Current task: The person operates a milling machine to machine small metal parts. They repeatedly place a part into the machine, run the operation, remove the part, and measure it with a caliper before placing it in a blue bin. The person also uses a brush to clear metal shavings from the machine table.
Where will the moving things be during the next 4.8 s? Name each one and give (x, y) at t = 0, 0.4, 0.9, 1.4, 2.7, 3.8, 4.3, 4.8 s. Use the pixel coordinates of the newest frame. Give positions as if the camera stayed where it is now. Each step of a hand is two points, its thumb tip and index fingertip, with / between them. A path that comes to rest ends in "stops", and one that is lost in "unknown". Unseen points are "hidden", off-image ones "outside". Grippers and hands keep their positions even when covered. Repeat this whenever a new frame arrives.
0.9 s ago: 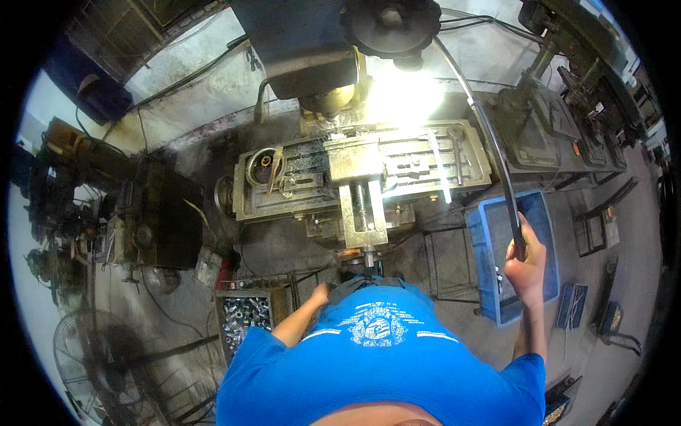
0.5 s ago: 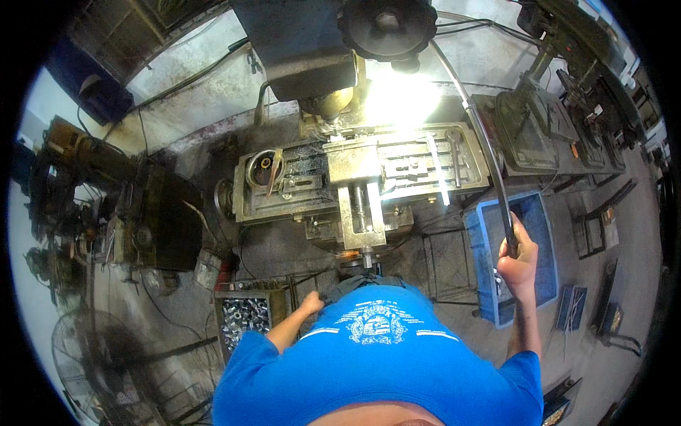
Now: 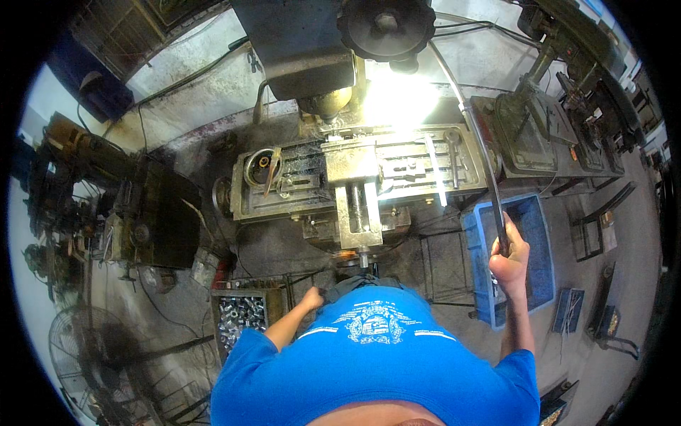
long metal feed lever with black grip: (476, 130) (472, 129) (470, 130) (465, 128) hidden outside stops
small cylindrical metal part: (333, 138) (333, 138) (333, 138) (333, 138) (333, 138) (329, 139) (306, 153) (403, 210)
left hand: (320, 299)/(321, 294) (318, 300)/(319, 298) (318, 298)/(321, 294) (315, 296)/(317, 293) (318, 143)/(323, 145) (329, 136)/(329, 137) (305, 152)/(306, 153) (382, 208)/(383, 207)
right hand: (494, 251)/(499, 214) (491, 250)/(496, 213) (491, 242)/(493, 210) (482, 239)/(485, 207) (607, 362)/(628, 300) (512, 281)/(505, 255) (493, 273)/(486, 254) (390, 262)/(386, 228)

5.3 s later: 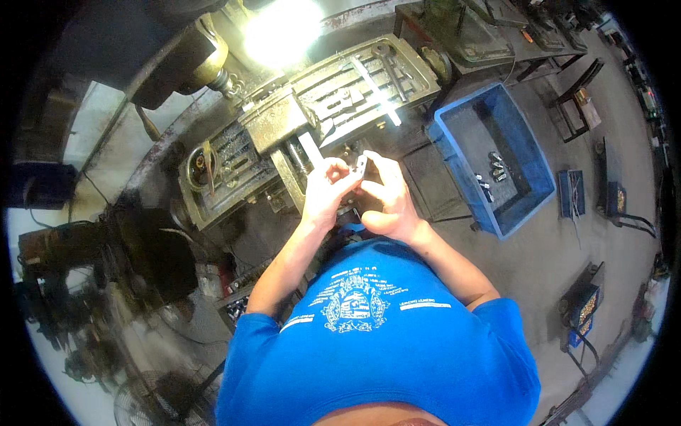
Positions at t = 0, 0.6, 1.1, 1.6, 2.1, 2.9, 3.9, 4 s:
small cylindrical metal part: (361, 165) (371, 184) (383, 178) (491, 157) hidden hidden hidden hidden
orange air blow gun: (321, 212) (321, 212) (321, 212) (321, 212) (321, 212) (326, 208) (242, 228) (240, 226)
left hand: (358, 178)/(349, 170) (343, 171)/(339, 165) (327, 179)/(327, 166) (265, 213)/(265, 204) (233, 266)/(231, 260) (322, 218)/(316, 210) (259, 218)/(249, 212) (256, 217)/(247, 210)
right hand: (370, 212)/(360, 180) (386, 221)/(373, 198) (396, 213)/(384, 192) (486, 177)/(484, 162) (503, 184)/(503, 184) (418, 220)/(412, 211) (427, 218)/(421, 210) (428, 219)/(422, 210)

